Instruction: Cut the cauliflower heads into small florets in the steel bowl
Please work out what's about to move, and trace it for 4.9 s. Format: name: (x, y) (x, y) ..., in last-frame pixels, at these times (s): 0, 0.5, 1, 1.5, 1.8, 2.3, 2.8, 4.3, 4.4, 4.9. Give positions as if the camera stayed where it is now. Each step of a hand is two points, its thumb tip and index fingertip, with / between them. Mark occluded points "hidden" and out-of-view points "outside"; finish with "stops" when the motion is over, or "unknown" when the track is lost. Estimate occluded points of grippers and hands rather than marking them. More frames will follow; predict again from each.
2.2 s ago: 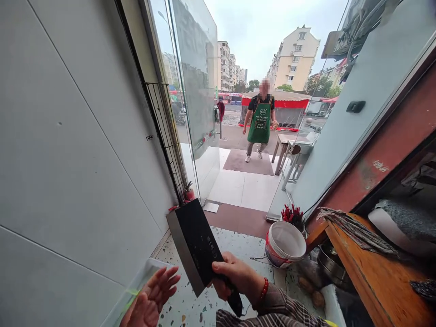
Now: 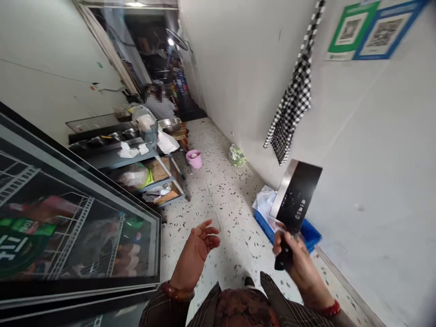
black cleaver: (296, 202) (237, 147) (218, 131) (203, 114) (201, 110) hidden hidden (159, 101) (157, 100) (141, 107)
left hand: (194, 227)/(211, 222) (179, 164)/(186, 167) (188, 130)/(192, 134) (193, 116)/(196, 120) (190, 108)/(193, 111) (185, 105)/(186, 109) (180, 109)/(179, 110) (171, 107)/(170, 109) (169, 107)/(168, 109) (158, 110)/(157, 112)
right hand: (282, 233)/(280, 237) (229, 161)/(234, 164) (216, 136)/(221, 140) (206, 116)/(208, 119) (203, 110)/(206, 114) unknown

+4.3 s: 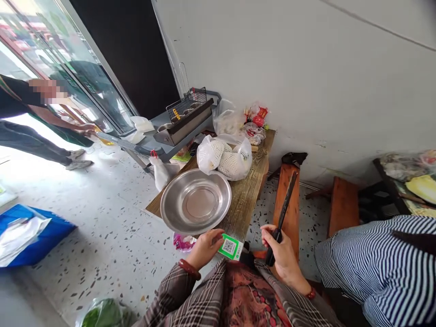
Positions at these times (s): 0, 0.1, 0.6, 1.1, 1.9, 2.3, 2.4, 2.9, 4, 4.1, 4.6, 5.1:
black cleaver: (284, 211) (292, 205) (272, 153) (247, 130) (262, 122) (260, 109) (259, 107) (214, 135) (207, 169) (205, 166) (210, 182) hidden
cauliflower head: (213, 154) (213, 154) (213, 154) (208, 158) (220, 151) (228, 145) (228, 154) (208, 180) (206, 203) (207, 200) (205, 205) (207, 206)
white foam net sleeve: (213, 154) (213, 154) (213, 154) (208, 158) (219, 149) (226, 143) (226, 152) (208, 183) (206, 205) (208, 200) (204, 204) (206, 205)
left hand: (223, 239)/(225, 232) (220, 230)/(222, 222) (224, 184)/(223, 180) (218, 157)/(209, 147) (213, 128)/(214, 128) (223, 108)/(223, 112) (223, 107)/(224, 114) (186, 154)/(191, 164) (215, 193)/(212, 191) unknown
right hand: (262, 231)/(261, 231) (267, 226)/(265, 221) (262, 168)/(261, 163) (246, 143)/(244, 144) (254, 136)/(254, 139) (249, 137)/(245, 134) (245, 139)/(240, 133) (216, 153)/(217, 156) (202, 179)/(207, 181) (205, 178)/(208, 181) (227, 182)/(227, 182) unknown

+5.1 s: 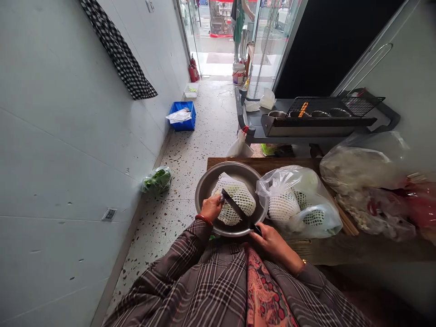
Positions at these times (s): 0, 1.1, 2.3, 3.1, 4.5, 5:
black cleaver: hidden (261, 193) (308, 203) stops
white foam net sleeve: (234, 199) (229, 195) (239, 197) (243, 203) (261, 188) (261, 193)
left hand: (222, 202)/(224, 203) (226, 203)/(222, 200) (244, 210)/(243, 214) (225, 228)/(227, 229) (201, 218)/(204, 219) (219, 212)/(222, 206)

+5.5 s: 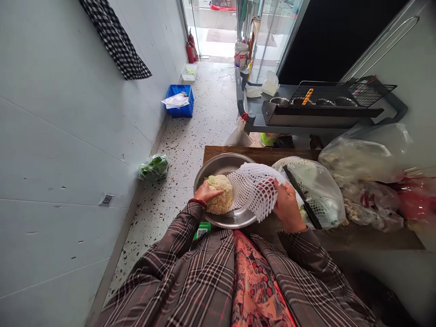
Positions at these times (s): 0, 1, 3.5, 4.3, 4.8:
cauliflower head: (219, 193) (231, 201) (239, 200) stops
white foam net sleeve: (255, 189) (282, 194) (271, 165) (82, 233) (136, 213)
left hand: (222, 192)/(213, 183) (241, 202)/(236, 190) (240, 238)/(227, 208) (81, 245)/(92, 239) (120, 223)/(133, 218)
right hand: (275, 181)/(270, 179) (301, 186)/(296, 187) (267, 190)/(277, 180) (81, 270)/(85, 242) (141, 224)/(143, 214)

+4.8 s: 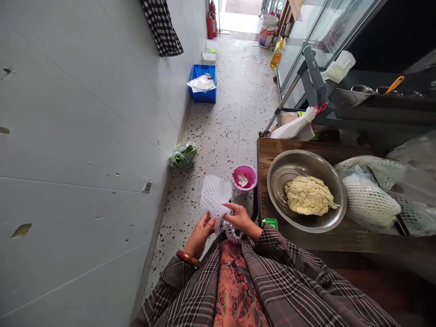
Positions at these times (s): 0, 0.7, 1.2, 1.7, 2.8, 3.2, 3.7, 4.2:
white foam net sleeve: (219, 204) (237, 176) (238, 174) (233, 182) (233, 185) (234, 181) stops
left hand: (217, 216)/(217, 210) (212, 184)/(211, 190) (212, 186)/(212, 193) (210, 191)/(209, 199) (204, 199)/(204, 205) (211, 183)/(212, 188) (216, 182)/(216, 185) (245, 194)/(244, 194)
right hand: (224, 216)/(222, 206) (238, 173)/(241, 174) (233, 181)/(237, 176) (228, 187)/(230, 185) (227, 189)/(227, 187) (215, 181)/(216, 176) (226, 185)/(224, 182) (287, 217)/(277, 212)

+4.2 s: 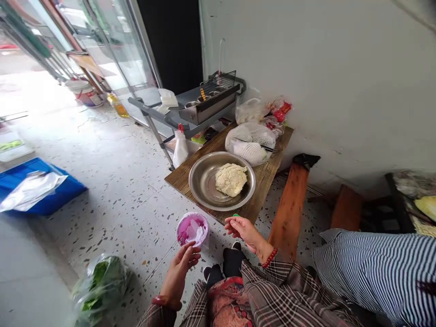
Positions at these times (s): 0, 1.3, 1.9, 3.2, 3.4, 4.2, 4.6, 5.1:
black cleaver: hidden (248, 140) (260, 141) (239, 161) (242, 161) (243, 163) (240, 168) (245, 170)
cauliflower head: (231, 180) (234, 176) (232, 177) (227, 189) (221, 192) (219, 193) (219, 194) (220, 182)
left hand: (193, 245)/(196, 243) (244, 175)/(234, 166) (244, 168)/(235, 162) (227, 180)/(219, 174) (221, 184)/(214, 179) unknown
right hand: (229, 220)/(225, 222) (264, 146)/(261, 144) (273, 145)/(272, 150) (247, 173)/(247, 171) (252, 173)/(253, 172) (256, 174)/(256, 174) (254, 176)/(253, 177) (260, 180)/(259, 180)

